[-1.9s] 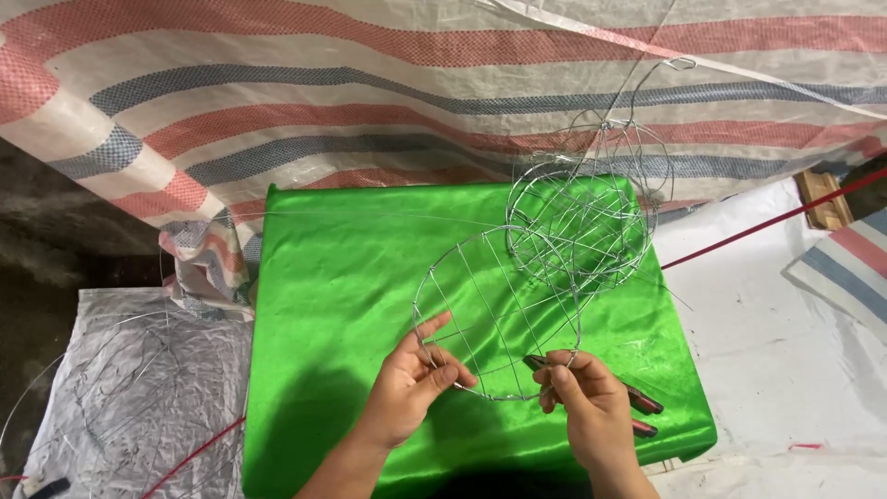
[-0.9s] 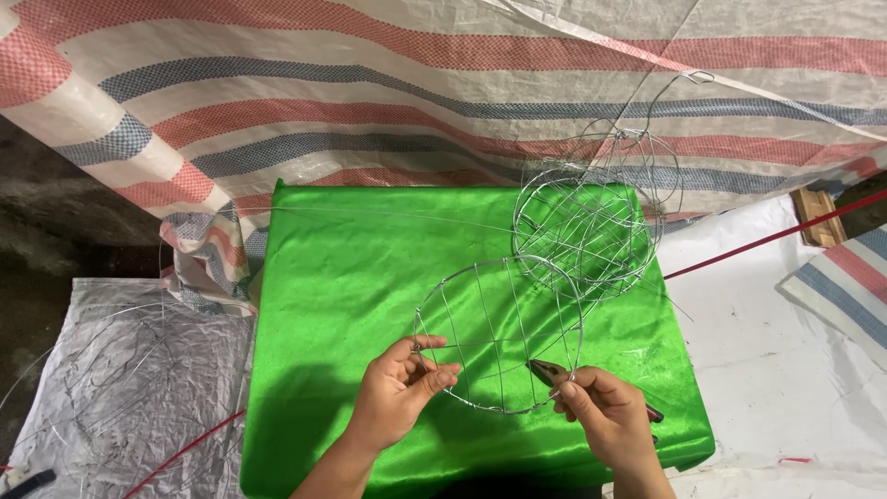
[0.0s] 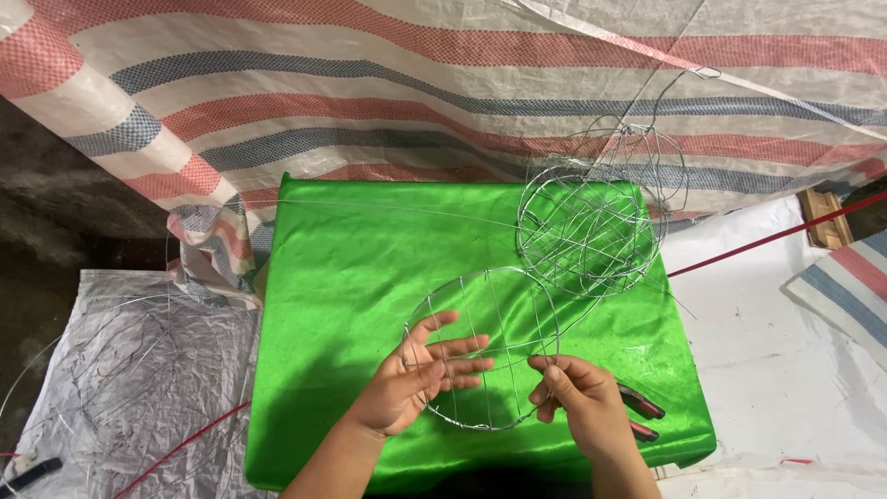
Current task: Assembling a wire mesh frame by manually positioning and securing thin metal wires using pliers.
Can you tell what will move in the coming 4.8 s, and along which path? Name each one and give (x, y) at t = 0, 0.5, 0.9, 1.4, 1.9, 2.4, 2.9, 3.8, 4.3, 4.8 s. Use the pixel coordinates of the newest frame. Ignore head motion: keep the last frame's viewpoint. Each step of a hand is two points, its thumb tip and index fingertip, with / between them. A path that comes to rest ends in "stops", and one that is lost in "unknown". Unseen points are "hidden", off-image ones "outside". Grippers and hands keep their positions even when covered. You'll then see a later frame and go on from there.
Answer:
round wire mesh frame: (482, 348) (495, 401) (467, 370) (407, 351) (393, 340) (396, 330) (367, 316) (409, 364) (366, 360) (368, 342)
short wire piece: (557, 337) (557, 337) (557, 337) (554, 341) (550, 350) (563, 351) (566, 357) (433, 324) (408, 352) (429, 369)
left hand: (446, 362)/(459, 318) (442, 413)/(450, 313) (414, 358)/(422, 330) (366, 326)/(377, 314) (334, 321)/(352, 309) (329, 316)/(352, 303) (293, 319)/(315, 298) (366, 397)/(363, 326) (293, 354)/(320, 344) (290, 365)/(308, 353)
right hand: (549, 370)/(531, 365) (557, 377)/(550, 365) (514, 394)/(510, 385) (516, 372)/(516, 363) (515, 366)/(519, 365) (525, 364)/(528, 366) (509, 379)/(516, 374) (396, 317)/(387, 312) (386, 353)/(354, 354) (536, 457)/(539, 458)

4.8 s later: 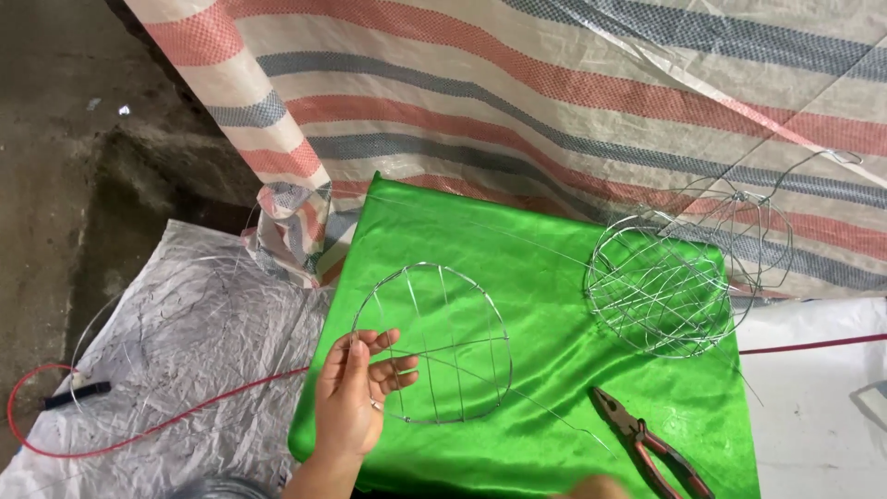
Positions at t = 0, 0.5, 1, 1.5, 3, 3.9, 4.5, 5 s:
round wire mesh frame: (432, 342) (482, 382) (497, 407) (490, 419) (480, 425) (484, 423) (501, 423) (512, 437)
short wire piece: (492, 383) (533, 387) (547, 383) (533, 377) (530, 386) (536, 385) (558, 387) (557, 395)
left hand: (358, 346)/(375, 340) (422, 380)/(439, 374) (427, 381)/(444, 364) (448, 396)/(465, 362) (441, 371)/(454, 371) (448, 373)/(462, 369) (461, 362)/(452, 398) (472, 367)/(460, 409)
right hand: outside (588, 390)/(579, 371) (585, 375)/(573, 381) (592, 377)/(577, 389) (541, 384)/(540, 385) (552, 384)/(542, 386) (574, 385)/(566, 392) (567, 398)/(578, 405)

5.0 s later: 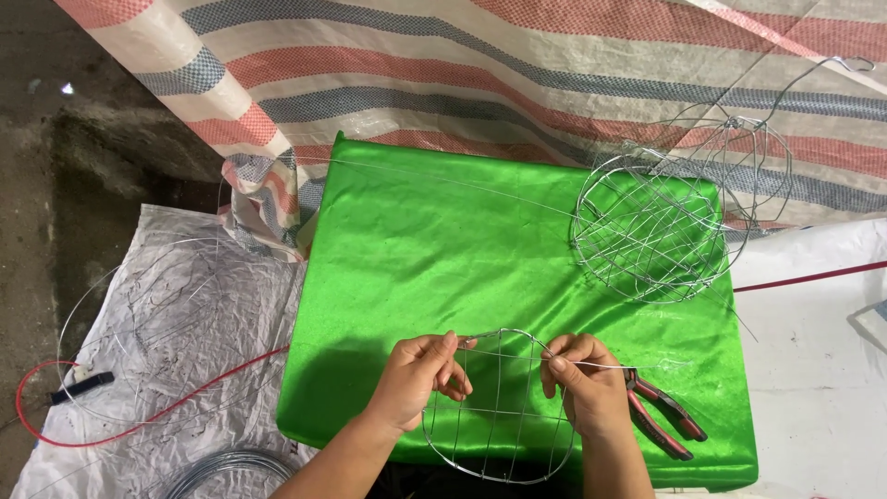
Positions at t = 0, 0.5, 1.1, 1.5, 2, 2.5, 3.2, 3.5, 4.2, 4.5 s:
round wire mesh frame: (499, 405) (499, 403) (489, 388) (466, 364) (463, 355) (615, 412) (639, 405) (584, 393) (581, 353) (557, 353)
short wire piece: (545, 358) (550, 357) (552, 336) (551, 345) (554, 322) stops
long thin wire: (376, 168) (376, 168) (376, 168) (376, 168) (376, 168) (376, 168) (394, 150) (272, 150) (320, 286) (344, 290)
left hand: (453, 337)/(443, 381) (458, 343)/(466, 367) (442, 317)/(432, 357) (437, 317)/(442, 311) (397, 307)/(408, 311) (543, 225)/(561, 190) (404, 149)/(419, 146) (277, 140)/(288, 140) (425, 332)/(412, 323) (518, 359)/(496, 353)
right hand: (554, 360)/(567, 367) (555, 361)/(562, 362) (613, 346)/(610, 353) (660, 356)/(656, 358) (615, 371)/(575, 349) (688, 431)/(660, 406) (712, 424)/(688, 411) (654, 398)/(631, 394) (679, 371)/(645, 343) (644, 366)/(619, 344)

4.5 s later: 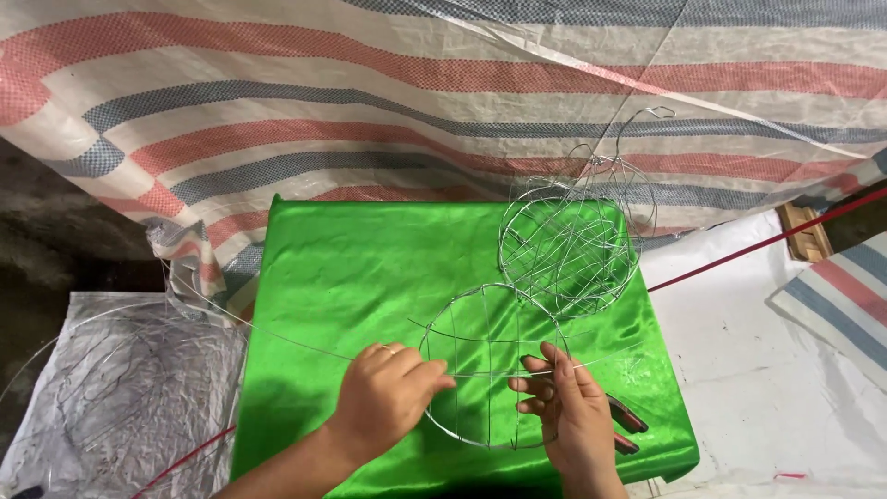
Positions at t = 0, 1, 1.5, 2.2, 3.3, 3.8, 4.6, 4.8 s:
round wire mesh frame: (493, 366) (532, 366) (527, 362) (526, 370) (515, 372) (514, 365) (515, 374) (520, 377)
long thin wire: (284, 340) (276, 349) (284, 334) (285, 360) (285, 363) stops
left hand: (451, 375)/(431, 373) (392, 365)/(434, 365) (386, 359)/(422, 358) (443, 370)/(458, 362) (413, 382)/(450, 385) (429, 380)/(454, 381) (437, 382)/(441, 382) (439, 382)/(452, 381)
right hand: (568, 363)/(546, 348) (607, 364)/(599, 328) (595, 364)/(598, 344) (605, 369)/(606, 362) (588, 361)/(574, 346) (585, 366)/(576, 346) (585, 367)/(576, 355) (589, 367)/(580, 359)

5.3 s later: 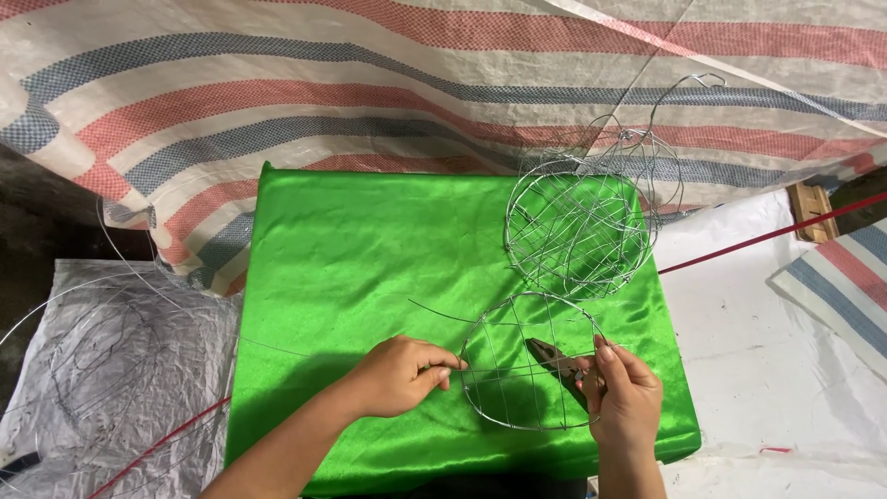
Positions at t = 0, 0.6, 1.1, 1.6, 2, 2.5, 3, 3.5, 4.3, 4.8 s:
round wire mesh frame: (534, 360) (529, 360) (531, 359) (530, 361) (528, 361) (527, 362) (529, 361) (530, 359) (479, 376) (479, 376)
red and black pliers: (564, 369) (564, 369) (564, 369) (564, 369) (564, 369) (564, 369) (564, 369) (564, 369) (564, 369) (598, 392)
long thin wire: (277, 348) (274, 350) (270, 352) (271, 352) (273, 353) (272, 353) (270, 355) (270, 359) (267, 382) (274, 411)
left hand: (442, 373)/(461, 372) (439, 372)/(464, 366) (439, 372)/(459, 369) (439, 371)/(462, 369) (439, 373)/(462, 371) (439, 373)/(462, 372) (441, 375)/(455, 381) (446, 374)/(445, 384) (444, 353)/(446, 366) (456, 363)/(458, 377)
right hand: (603, 351)/(598, 342) (597, 352)/(588, 343) (597, 350)/(592, 341) (597, 350)/(590, 341) (595, 350)/(588, 342) (595, 350)/(587, 341) (595, 349)/(587, 340) (597, 348)/(589, 340) (532, 356)/(542, 332) (579, 406)/(594, 399)

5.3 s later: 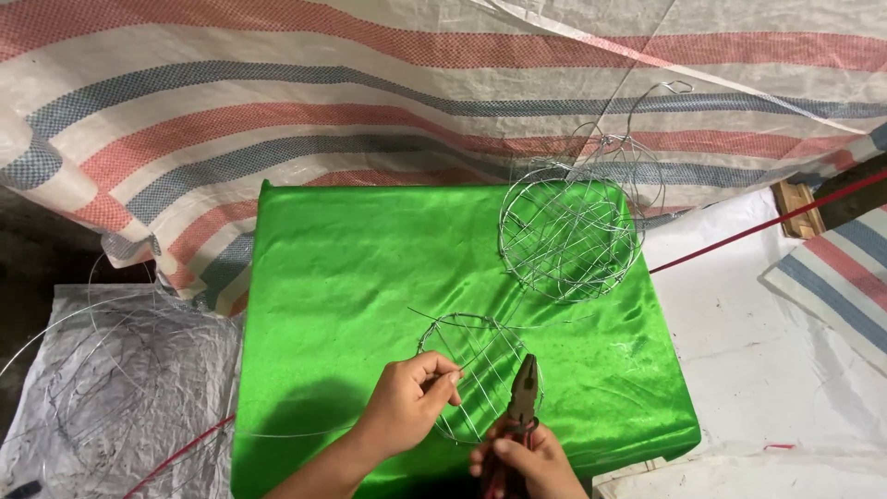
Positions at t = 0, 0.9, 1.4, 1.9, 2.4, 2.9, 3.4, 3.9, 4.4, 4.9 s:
red and black pliers: (517, 423) (471, 410) (470, 421) (470, 424) (475, 431) (472, 430) (469, 427) (472, 427) (551, 441) (591, 377)
long thin wire: (274, 435) (275, 459) (274, 461) (273, 465) (274, 457) (274, 451) (275, 452) (276, 452) (269, 458) (263, 460)
left hand: (459, 377)/(462, 389) (449, 399)/(439, 378) (443, 408)/(445, 355) (441, 409)/(449, 362) (444, 413)/(452, 372) (441, 410)/(451, 370) (437, 414)/(452, 374) (442, 415)/(456, 374) (423, 402)/(432, 368) (434, 406)/(440, 405)
right hand: (497, 443)/(490, 435) (470, 436)/(475, 407) (463, 450)/(463, 439) (465, 455)/(476, 449) (468, 473)/(466, 457) (473, 471)/(458, 451) (459, 460)/(457, 446) (458, 453)/(464, 451) (555, 470)/(528, 438) (586, 390)/(605, 356)

